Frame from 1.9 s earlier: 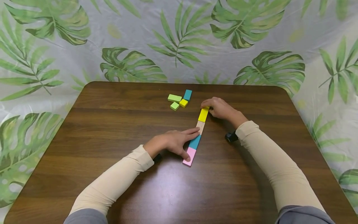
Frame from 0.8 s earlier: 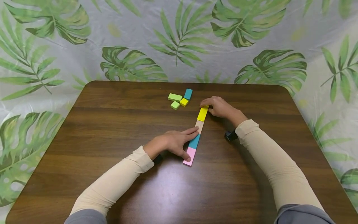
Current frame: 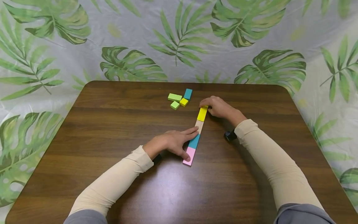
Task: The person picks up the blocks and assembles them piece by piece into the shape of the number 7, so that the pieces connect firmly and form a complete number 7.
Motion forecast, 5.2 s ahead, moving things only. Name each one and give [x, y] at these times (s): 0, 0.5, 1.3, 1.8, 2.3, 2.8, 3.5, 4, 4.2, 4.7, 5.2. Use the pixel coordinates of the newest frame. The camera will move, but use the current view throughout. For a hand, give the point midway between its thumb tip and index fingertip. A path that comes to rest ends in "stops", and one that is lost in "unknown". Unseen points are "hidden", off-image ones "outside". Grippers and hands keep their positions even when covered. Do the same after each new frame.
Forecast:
small yellow square block: [184, 102] [184, 102] [183, 103] [190, 101] [200, 98] [205, 100] stops
right hand: [206, 107] [199, 101] [188, 104] [193, 102] [203, 99] [208, 99] [208, 100] [208, 100] [208, 100] [209, 100] [207, 95]

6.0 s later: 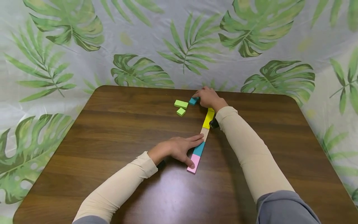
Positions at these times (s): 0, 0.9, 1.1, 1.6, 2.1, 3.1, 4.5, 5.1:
teal rectangular block: [194, 100] [196, 103] [197, 104] [199, 106] stops
right hand: [199, 99] [201, 103] [202, 104] [204, 106] [206, 107] [213, 106] [208, 105] [210, 104]

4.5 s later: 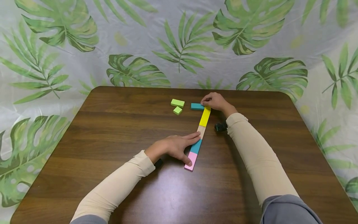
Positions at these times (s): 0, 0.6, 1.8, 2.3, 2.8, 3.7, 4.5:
left hand: [199, 149] [199, 149] [199, 142] [185, 126] [172, 112] [178, 100] [181, 102]

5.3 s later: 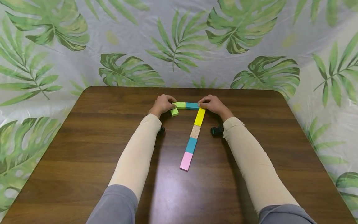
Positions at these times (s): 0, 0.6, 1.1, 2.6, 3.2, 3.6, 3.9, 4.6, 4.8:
small light green square block: [175, 112] [175, 112] [175, 112] [177, 114] [177, 115] [172, 118] [161, 114] [160, 108] [163, 106]
left hand: [178, 104] [179, 104] [178, 103] [179, 108] [180, 111] [175, 118] [164, 113] [162, 107] [165, 105]

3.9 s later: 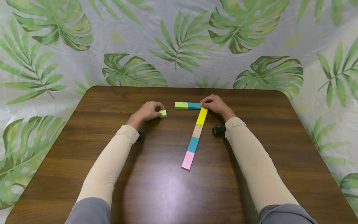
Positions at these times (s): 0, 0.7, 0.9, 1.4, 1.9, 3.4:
small light green square block: [163, 113] [162, 108] [166, 105] [171, 105] stops
left hand: [166, 113] [165, 107] [167, 104] [173, 103] [174, 104] [161, 106]

